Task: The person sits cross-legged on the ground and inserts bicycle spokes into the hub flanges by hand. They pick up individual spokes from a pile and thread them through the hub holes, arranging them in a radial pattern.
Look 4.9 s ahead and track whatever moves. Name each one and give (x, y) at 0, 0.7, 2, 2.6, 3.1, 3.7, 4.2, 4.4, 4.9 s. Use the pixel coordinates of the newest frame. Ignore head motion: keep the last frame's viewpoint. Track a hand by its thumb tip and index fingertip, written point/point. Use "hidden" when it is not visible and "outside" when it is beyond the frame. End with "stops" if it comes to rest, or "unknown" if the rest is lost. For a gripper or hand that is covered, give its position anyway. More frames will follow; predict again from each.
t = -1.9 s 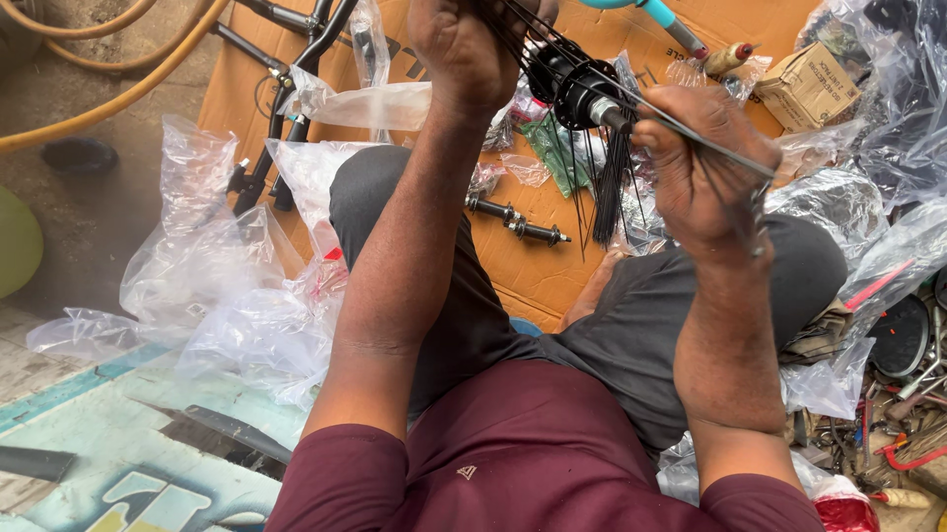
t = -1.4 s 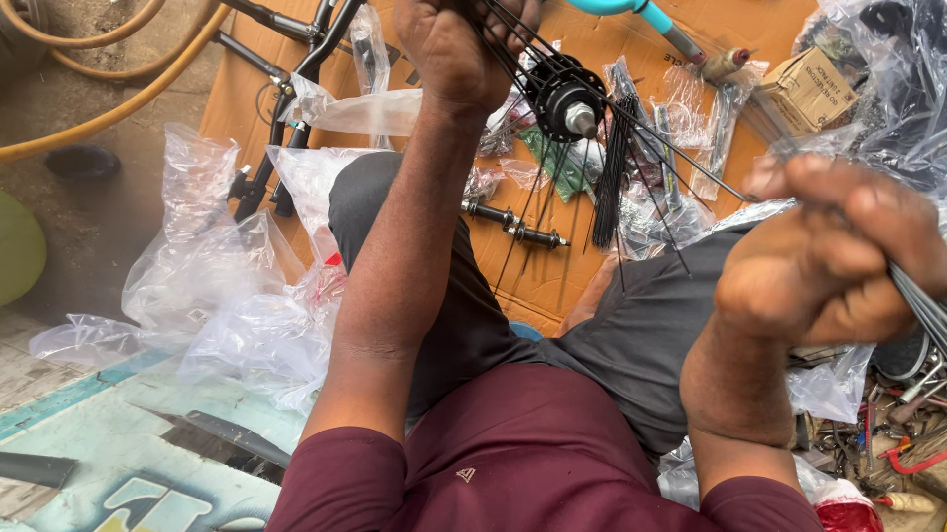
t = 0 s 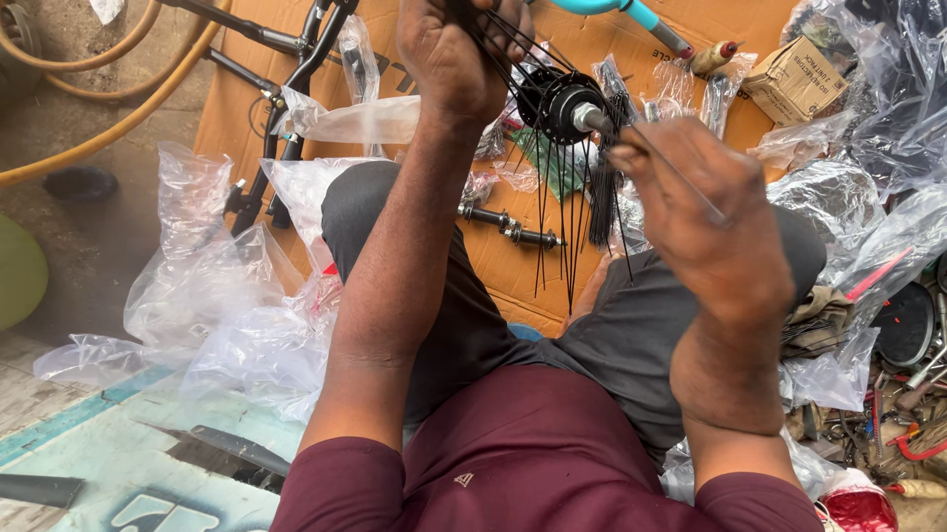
black bicycle hub with spokes: (561, 103) (559, 97) (562, 82) (556, 89) (560, 91) (563, 92) (549, 134) (546, 129) (547, 109)
handful of black spokes: (673, 174) (776, 244) (712, 151) (757, 133) (752, 108) (674, 111) hidden hidden hidden
left hand: (476, 4)/(480, 4) (465, 15)/(473, 21) (462, 30)/(473, 11) (465, 18)/(471, 8) (463, 22)/(475, 14) (468, 21)/(475, 13) outside/(481, 25) outside/(483, 22) outside/(490, 7)
right hand: (609, 145)/(629, 128) (817, 298)/(786, 233) (711, 136)/(715, 114) (787, 85)/(754, 96) (809, 79)/(788, 63) (694, 126)/(711, 62) (726, 32)/(712, 53) (644, 118)/(650, 124) (618, 159)/(627, 159)

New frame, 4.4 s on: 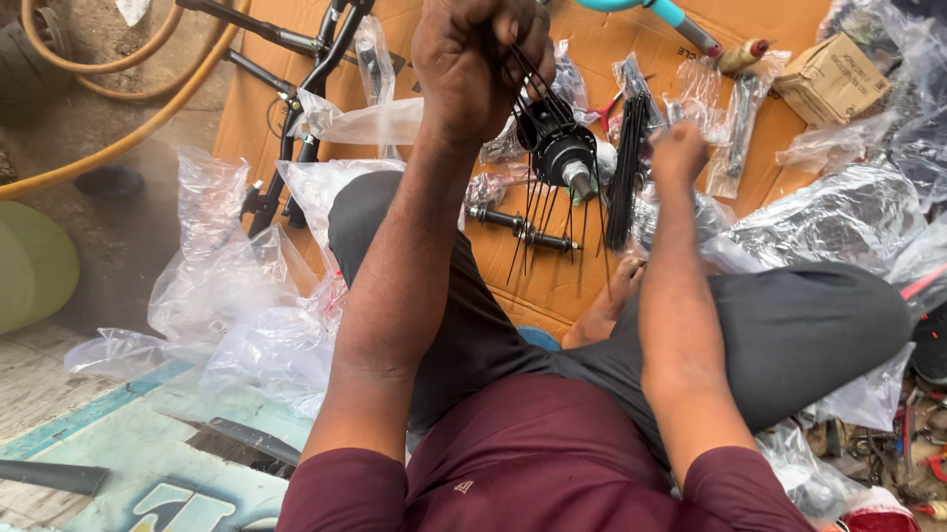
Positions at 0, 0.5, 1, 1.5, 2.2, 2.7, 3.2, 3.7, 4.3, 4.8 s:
black bicycle hub with spokes: (556, 142) (560, 119) (559, 127) (567, 138) (563, 134) (563, 131) (564, 131) (564, 130) (567, 125) (560, 159)
few black spokes: hidden hidden hidden (803, 191) (802, 185) (804, 169) (813, 173) (810, 179) (657, 156) hidden
left hand: outside/(493, 35) outside/(502, 18) outside/(493, 32) outside/(520, 15) outside/(523, 16) outside/(516, 22) outside/(515, 15) outside/(512, 17) outside/(503, 21) (525, 0)/(536, 63)
right hand: (666, 122)/(671, 127) (638, 162)/(648, 162) (725, 104)/(720, 112) (908, 225)/(879, 187) (876, 227)/(875, 163) (890, 207)/(891, 142) (881, 209)/(895, 146) (813, 205)/(824, 149) (617, 160)/(669, 103) (637, 75)/(619, 88)

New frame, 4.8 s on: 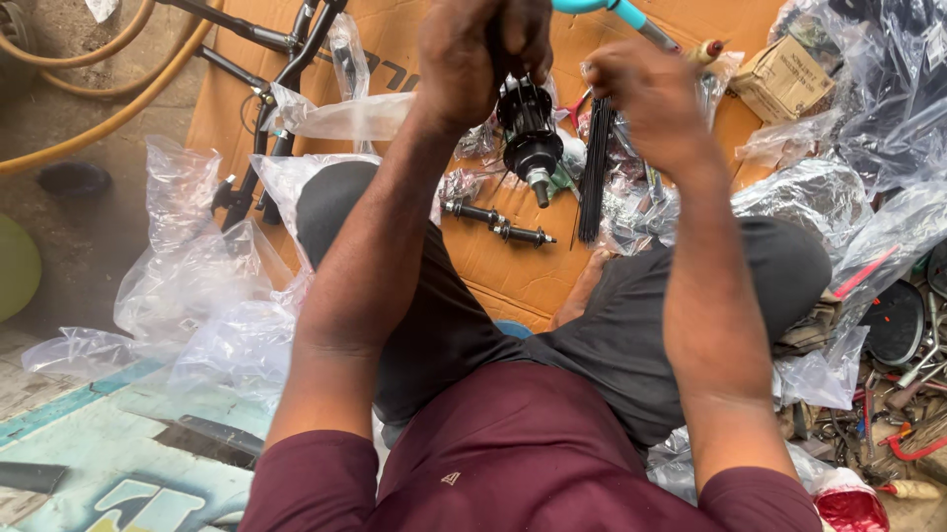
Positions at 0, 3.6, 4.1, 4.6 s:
black bicycle hub with spokes: (530, 133) hidden hidden (630, 110)
left hand: outside/(504, 38) (578, 88)/(567, 45) (600, 82)/(591, 78) (622, 73)/(596, 67)

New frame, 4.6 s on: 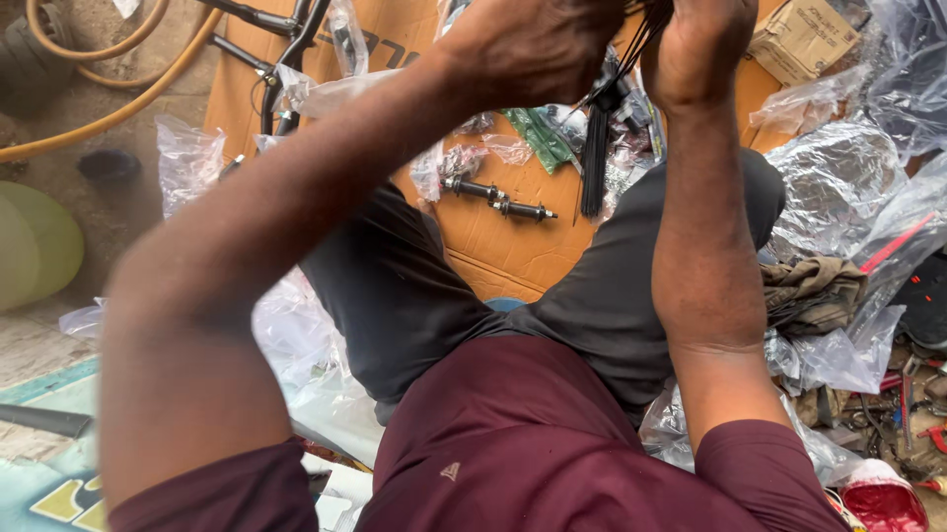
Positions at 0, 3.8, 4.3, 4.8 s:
black bicycle hub with spokes: (613, 77) hidden hidden (501, 55)
right hand: outside/(686, 5) (501, 85)/(503, 76) outside (570, 58)/(570, 32)

